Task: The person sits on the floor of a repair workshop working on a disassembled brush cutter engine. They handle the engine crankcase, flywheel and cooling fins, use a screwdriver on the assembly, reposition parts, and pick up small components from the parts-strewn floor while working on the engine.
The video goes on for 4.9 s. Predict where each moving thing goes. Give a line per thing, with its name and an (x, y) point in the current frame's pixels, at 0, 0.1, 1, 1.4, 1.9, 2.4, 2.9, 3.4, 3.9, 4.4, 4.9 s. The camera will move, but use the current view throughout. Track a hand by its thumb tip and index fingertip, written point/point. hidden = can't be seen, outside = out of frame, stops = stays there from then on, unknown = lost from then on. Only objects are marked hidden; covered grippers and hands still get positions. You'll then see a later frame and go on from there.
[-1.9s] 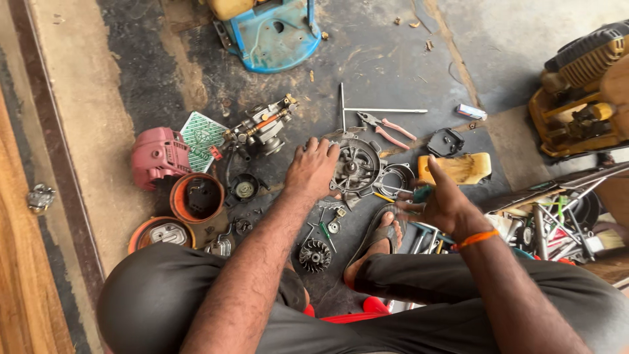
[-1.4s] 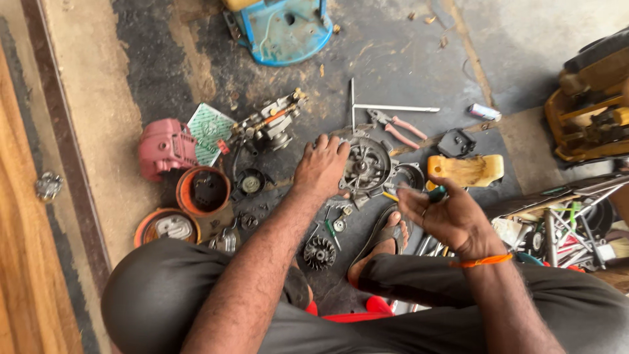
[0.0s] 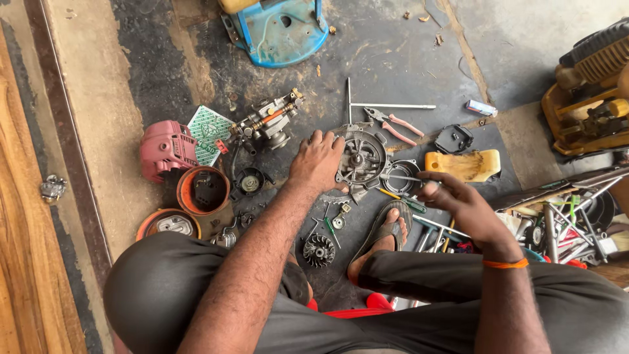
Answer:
grey metal engine crankcase: (356, 158) (355, 159) (354, 157) (355, 158) (356, 158) (355, 158) (355, 157) (361, 151) (376, 144) stops
left hand: (342, 193)/(333, 143) (343, 192)/(334, 143) (343, 192)/(335, 141) (343, 192)/(334, 142) (343, 192)/(335, 141) (343, 192)/(334, 142) (342, 192)/(333, 142) (346, 182)/(339, 136) (357, 178)/(351, 122) stops
right hand: (429, 188)/(419, 175) (440, 179)/(425, 169) (445, 183)/(433, 176) (448, 177)/(438, 182) (441, 184)/(428, 181) (438, 180)/(430, 175) (428, 183)/(418, 179) (435, 172)/(427, 184) (433, 168)/(428, 184) stops

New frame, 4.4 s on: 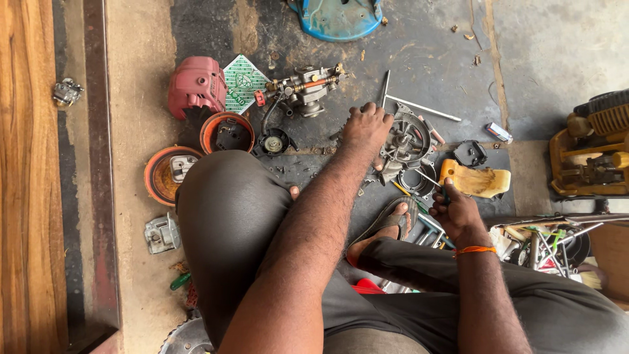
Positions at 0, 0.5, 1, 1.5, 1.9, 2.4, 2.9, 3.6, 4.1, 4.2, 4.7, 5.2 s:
grey metal engine crankcase: (401, 140) (400, 139) (400, 140) (399, 140) (395, 141) (387, 148) (386, 146) (385, 143) (379, 149) (378, 149) (375, 152) (377, 147)
teal-handled screwdriver: (437, 184) (436, 185) (432, 184) (433, 185) (433, 173) (426, 181) (433, 180) (432, 185) (431, 178) (430, 179) (431, 175) (440, 170)
left hand: (375, 173)/(384, 115) (374, 172)/(381, 115) (374, 173)/(381, 116) (373, 171)/(381, 115) (372, 173)/(381, 116) (363, 177)/(367, 124) (365, 173)/(369, 122) (364, 173)/(367, 124) (366, 179)/(359, 130) (365, 181)/(357, 131) (355, 175)/(356, 131) (354, 170)/(356, 127)
right hand: (447, 174)/(438, 187) (445, 174)/(437, 187) (441, 174)/(434, 187) (441, 176)/(434, 188) (439, 160)/(432, 169) (431, 157)/(436, 175) (443, 162)/(443, 169) (460, 172)/(449, 181) (446, 163)/(422, 176) (444, 161)/(415, 177) (441, 160)/(433, 167) (450, 161)/(442, 153)

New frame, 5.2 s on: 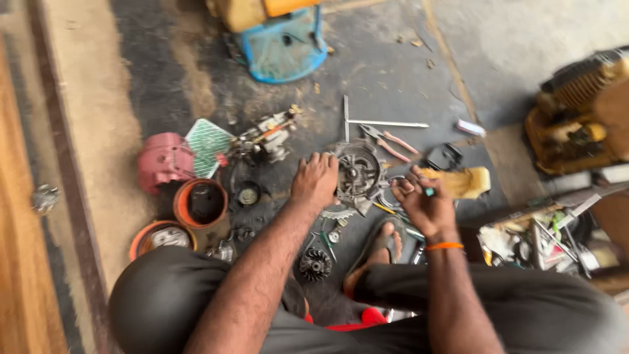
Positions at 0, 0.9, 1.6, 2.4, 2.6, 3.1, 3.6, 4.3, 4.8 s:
grey metal engine crankcase: (352, 172) (348, 167) (351, 166) (351, 166) (349, 167) (340, 170) (318, 171) (308, 173) (312, 173)
teal-handled screwdriver: (416, 184) (413, 183) (415, 180) (417, 180) (415, 182) (410, 182) (401, 180) (367, 174) (368, 172)
left hand: (335, 200)/(326, 158) (334, 199)/(326, 155) (335, 199)/(327, 155) (336, 199)/(328, 155) (335, 200)/(327, 155) (326, 202)/(319, 156) (307, 202)/(296, 157) (298, 203)/(287, 159) (301, 205)/(291, 156)
right hand: (422, 173)/(414, 167) (433, 177)/(420, 179) (436, 177)/(428, 174) (435, 176)/(433, 170) (434, 177)/(425, 180) (420, 180)/(416, 167) (419, 166)/(408, 163) (392, 156)/(380, 151) (390, 153)/(379, 154)

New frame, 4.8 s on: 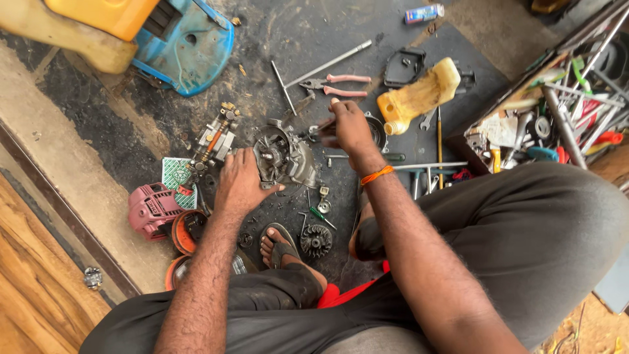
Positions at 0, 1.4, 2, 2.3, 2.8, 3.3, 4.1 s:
grey metal engine crankcase: (278, 155) (321, 137) (320, 136) (321, 135) (322, 134) (322, 134) (317, 140)
teal-handled screwdriver: (324, 129) (373, 108) (380, 105) (375, 106) (378, 102) (380, 95) (361, 99)
left hand: (282, 190)/(249, 150) (309, 166)/(291, 137) (307, 164)/(289, 134) (307, 163)/(291, 134) (305, 161)/(290, 133) (307, 164)/(290, 134) (313, 132)/(293, 122)
right hand: (333, 99)/(328, 104) (360, 72)/(378, 80) (379, 86)/(379, 104) (385, 93)/(380, 87) (392, 85)/(382, 86) (399, 90)/(389, 94) (323, 120)/(333, 109)

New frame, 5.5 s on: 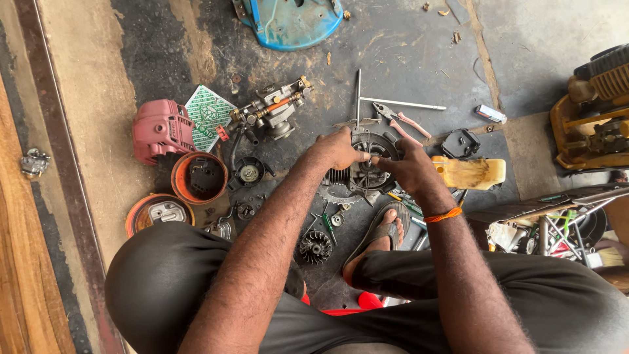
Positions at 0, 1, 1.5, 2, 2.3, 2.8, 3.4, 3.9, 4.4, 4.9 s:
grey metal engine crankcase: (367, 162) (374, 160) (372, 165) (366, 160) (367, 156) (369, 159) (369, 156) (373, 157) (384, 158) (382, 159)
teal-handled screwdriver: (419, 152) (437, 138) (423, 146) (423, 155) (420, 146) (428, 125) (437, 120) (433, 124) (421, 122) (401, 129)
left hand: (369, 158)/(341, 131) (373, 158)/(351, 130) (372, 156)/(355, 141) (367, 149)/(352, 134) (370, 151)/(348, 127) (377, 152)/(353, 130) (371, 152)/(352, 130) (371, 154)/(357, 139) (381, 155)/(363, 139) (381, 157)/(364, 142)
right hand: (373, 161)/(388, 156) (379, 158)/(396, 146) (392, 150)/(398, 153) (384, 156)/(397, 149) (377, 154)/(396, 138) (377, 159)/(394, 123) (430, 122)/(436, 104) (425, 116)/(423, 112) (412, 116)/(411, 115) (391, 124)/(397, 116)

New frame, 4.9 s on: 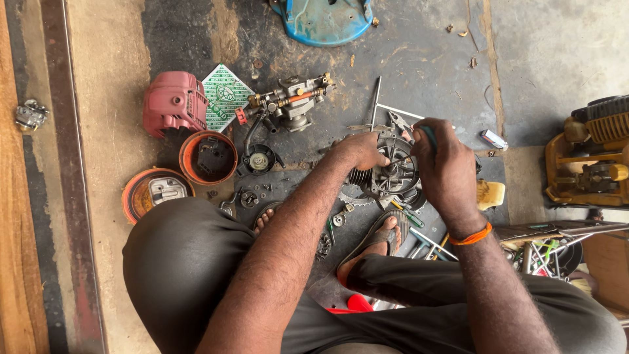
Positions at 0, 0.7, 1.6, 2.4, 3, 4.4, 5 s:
left hand: (389, 166)/(372, 148) (386, 165)/(369, 144) (381, 162)/(371, 149) (386, 163)/(373, 153) (384, 161)/(374, 154) (385, 161)/(374, 151) (380, 152)/(366, 139)

